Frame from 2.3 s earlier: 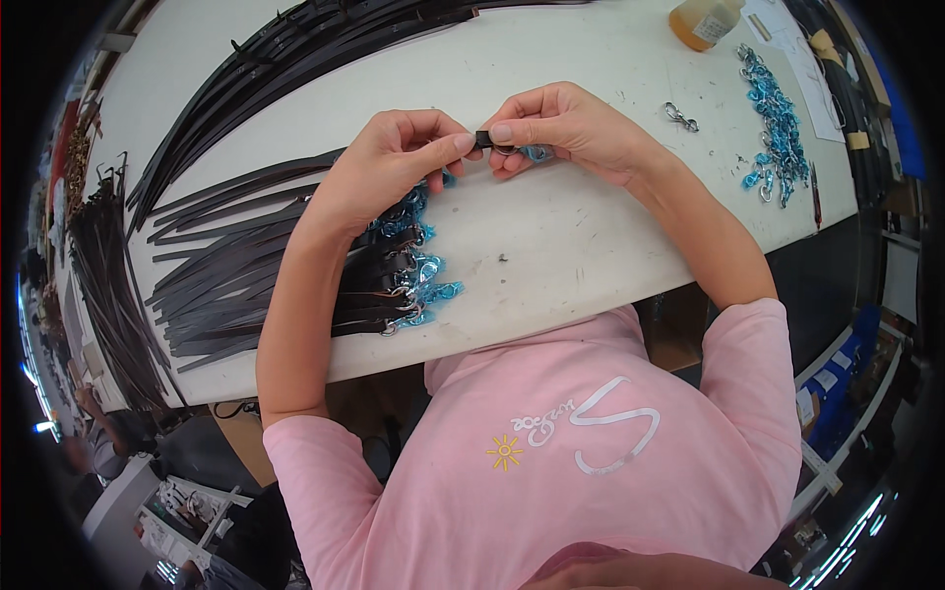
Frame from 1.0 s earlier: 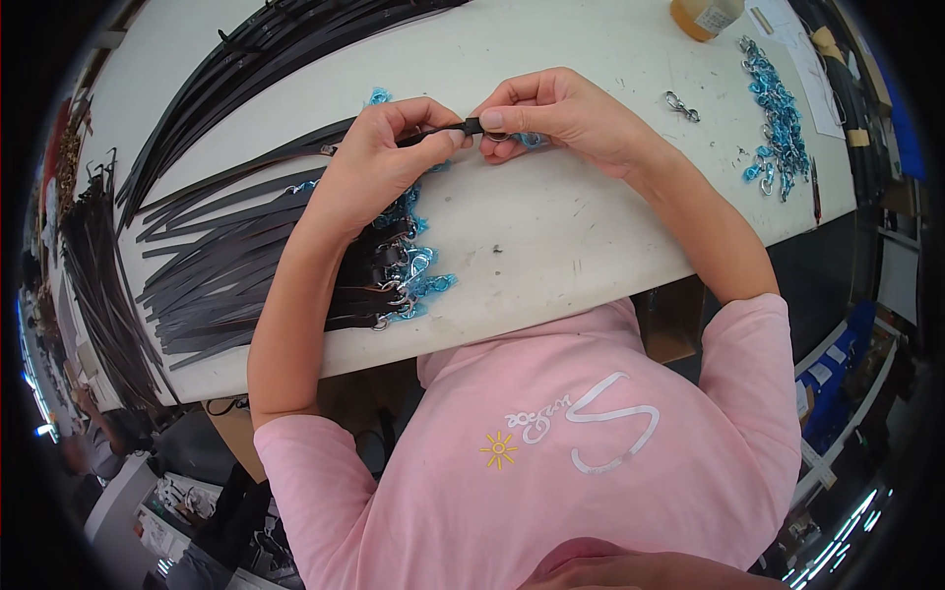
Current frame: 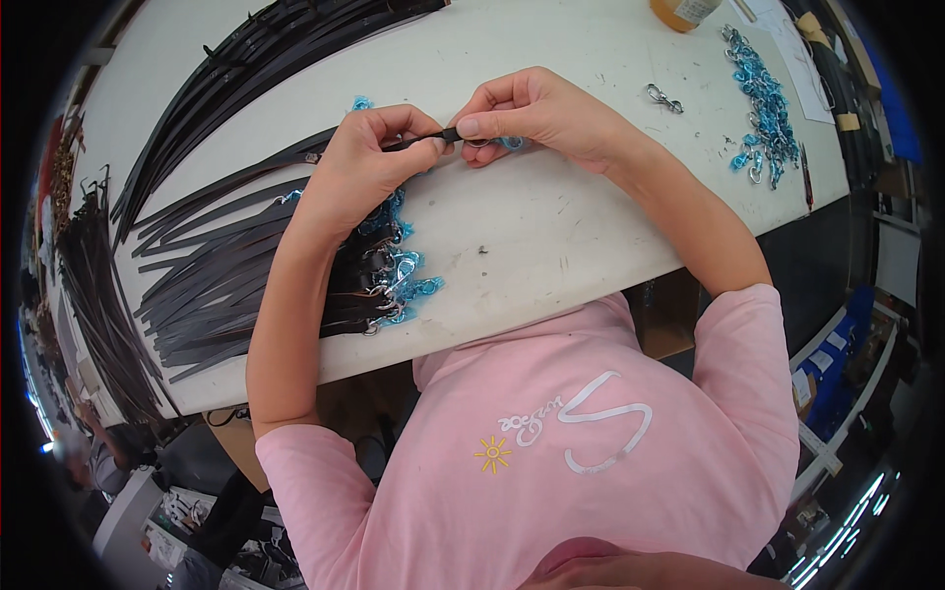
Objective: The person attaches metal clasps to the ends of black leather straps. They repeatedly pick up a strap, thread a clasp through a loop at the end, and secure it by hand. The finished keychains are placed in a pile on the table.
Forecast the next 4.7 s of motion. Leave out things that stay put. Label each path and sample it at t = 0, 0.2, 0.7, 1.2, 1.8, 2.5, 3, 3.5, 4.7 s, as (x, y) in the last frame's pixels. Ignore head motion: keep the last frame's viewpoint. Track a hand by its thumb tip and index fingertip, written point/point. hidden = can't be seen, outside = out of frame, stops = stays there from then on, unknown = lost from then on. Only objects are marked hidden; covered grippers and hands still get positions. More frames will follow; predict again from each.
metal clasp with blue film: (505, 143) (507, 136) (507, 142) (508, 140) (509, 139) (510, 124) (512, 113) (510, 116) (507, 119)
left hand: (443, 147)/(442, 150) (442, 150)/(439, 140) (432, 150)/(432, 129) (433, 148)/(434, 125) (431, 148)/(428, 127) (444, 144)/(444, 127) (439, 149)/(440, 131) (439, 151)/(442, 133) (434, 143)/(440, 145)

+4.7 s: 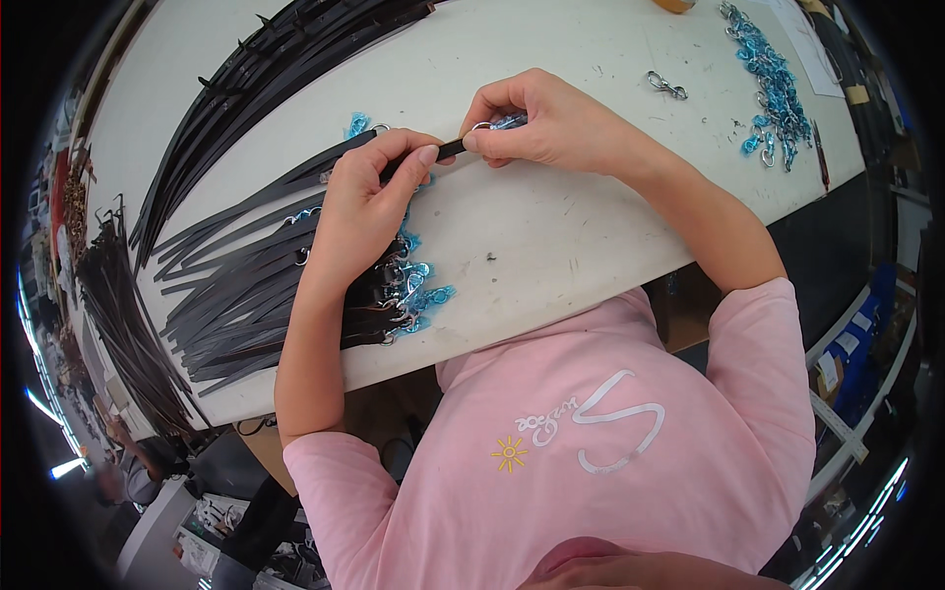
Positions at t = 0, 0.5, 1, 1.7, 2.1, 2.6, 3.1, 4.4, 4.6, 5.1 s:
left hand: (433, 153)/(441, 154) (432, 153)/(439, 154) (434, 146)/(445, 156) (443, 152)/(447, 151) (452, 139)/(450, 149) (440, 143)/(444, 153) (441, 145)/(445, 153) (441, 141)/(443, 153) (451, 139)/(446, 148) (450, 138)/(447, 151)

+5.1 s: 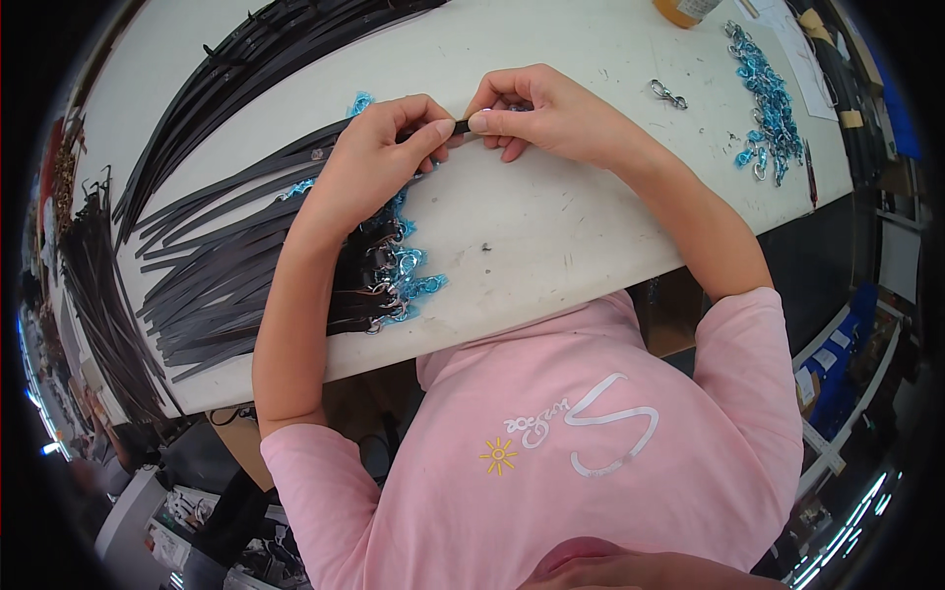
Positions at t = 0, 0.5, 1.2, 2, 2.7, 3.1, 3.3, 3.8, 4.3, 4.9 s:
black leather strap: (297, 176) (295, 176) (294, 177) (294, 166) (294, 165) (300, 166) (294, 162) (285, 128) (257, 172) (253, 172)
metal clasp with blue film: (512, 106) (508, 106) (510, 108) (512, 102) (514, 107) (498, 123) (497, 114) (508, 127) (398, 122) (398, 122)
black leather strap: (233, 193) (233, 193) (233, 193) (233, 193) (233, 193) (233, 193) (233, 193) (233, 193) (233, 193) (209, 210)
left hand: (453, 126)/(448, 140) (450, 125)/(441, 141) (446, 124)/(443, 141) (429, 139)/(425, 118) (431, 139)/(431, 121) (443, 146)/(442, 125) (439, 142)/(440, 121) (294, 110)/(285, 128) (259, 165)/(254, 163) (298, 151)/(297, 145)
right hand: (470, 122)/(474, 130) (469, 122)/(473, 128) (468, 124)/(470, 129) (472, 117)/(470, 123) (469, 121)/(468, 126) (465, 136)/(473, 136) (466, 132)/(472, 136) (465, 113)/(456, 121) (450, 1)/outside (419, 131)/(413, 115)

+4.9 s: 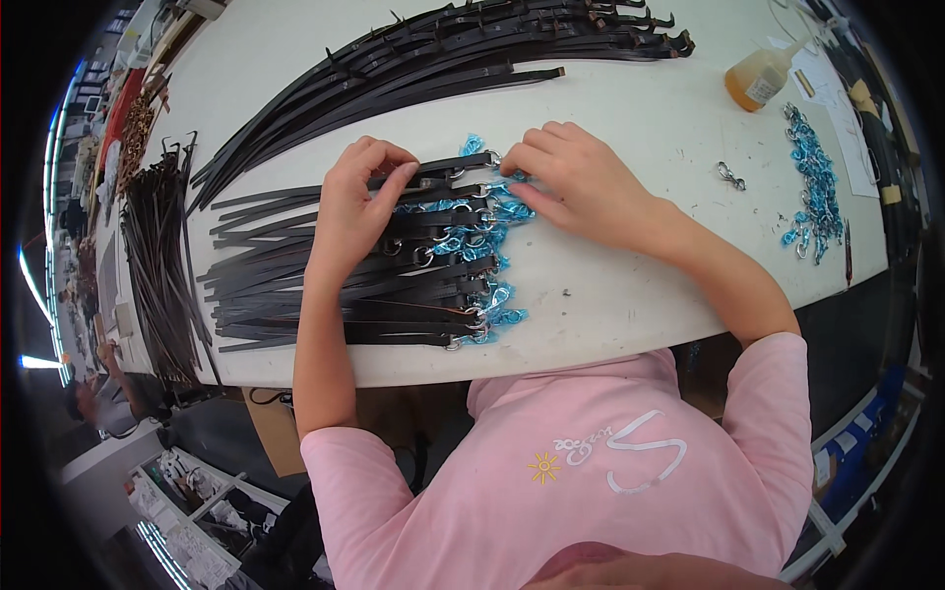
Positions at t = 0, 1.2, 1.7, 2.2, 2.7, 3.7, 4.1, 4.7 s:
black leather strap: (323, 204) (289, 205) (330, 209) (346, 210) (345, 214) (413, 187) (419, 196) (396, 188)
metal clasp with blue film: hidden hidden hidden hidden hidden (786, 231) (839, 117) (547, 179)
left hand: (411, 173)/(410, 168) (352, 152)/(365, 118) (428, 172)/(434, 168) (468, 234)/(474, 205) (462, 230)/(465, 207) (434, 179)/(448, 160) (435, 189)/(446, 167) (521, 181)/(525, 191)
right hand: (523, 180)/(519, 165) (528, 182)/(520, 170) (511, 193)/(506, 178) (520, 223)/(517, 209) (523, 216)/(518, 207) (785, 240)/(784, 221) (833, 141)/(826, 114) (562, 176)/(552, 173)

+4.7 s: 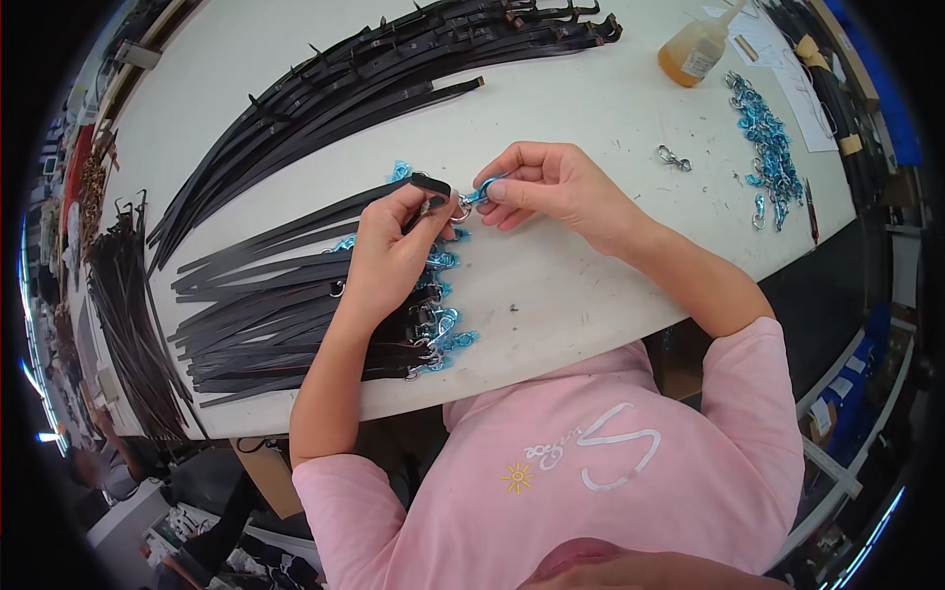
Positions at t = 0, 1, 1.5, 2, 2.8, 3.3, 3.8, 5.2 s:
black leather strap: (322, 236) (323, 234) (322, 235) (328, 235) (294, 246) (311, 246) (329, 235) (329, 246)
metal clasp with blue film: (475, 196) (491, 196) (498, 196) (499, 198) (539, 192) (535, 207) (532, 220) (536, 216)
left hand: (450, 202)/(458, 210) (448, 214)/(449, 192) (460, 223)/(463, 190) (462, 229)/(465, 189) (530, 229)/(522, 193) (507, 240)/(507, 198) (469, 224)/(472, 203) (476, 211)/(480, 214)
right hand: (489, 192)/(481, 189) (501, 191)/(490, 177) (505, 206)/(496, 188) (502, 206)/(503, 188) (537, 201)/(515, 191) (513, 214)/(507, 218) (497, 208)/(493, 215) (494, 201)/(493, 204)

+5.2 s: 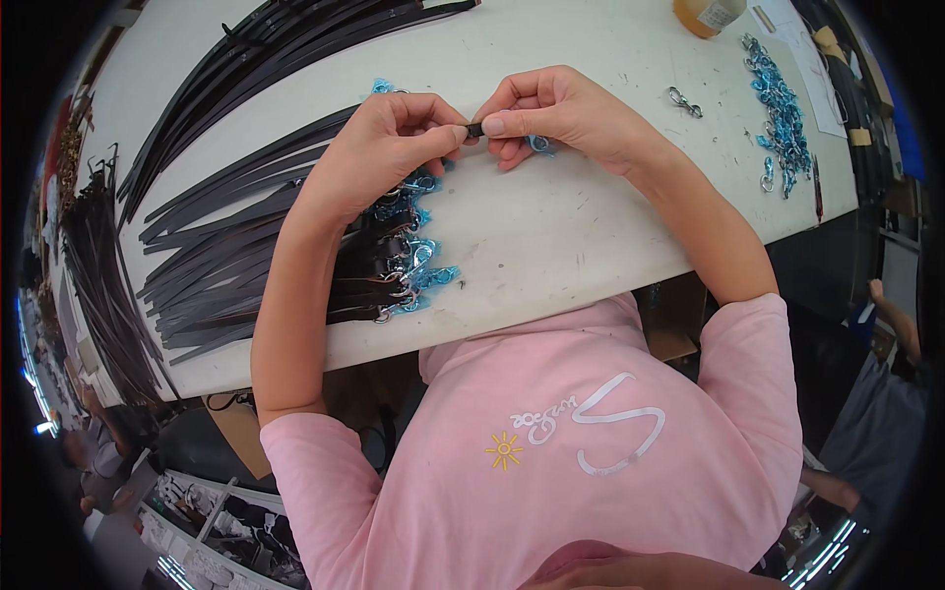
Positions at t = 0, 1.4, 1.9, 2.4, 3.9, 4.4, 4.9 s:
black leather strap: (295, 173) (304, 162) stops
metal clasp with blue film: (532, 143) (532, 135) (521, 136) hidden (528, 119) (529, 113) (520, 119)
left hand: (463, 134)/(468, 140) (450, 143)/(452, 117) (449, 140)/(449, 116) (447, 139)/(450, 115) (458, 141)/(458, 122) stops

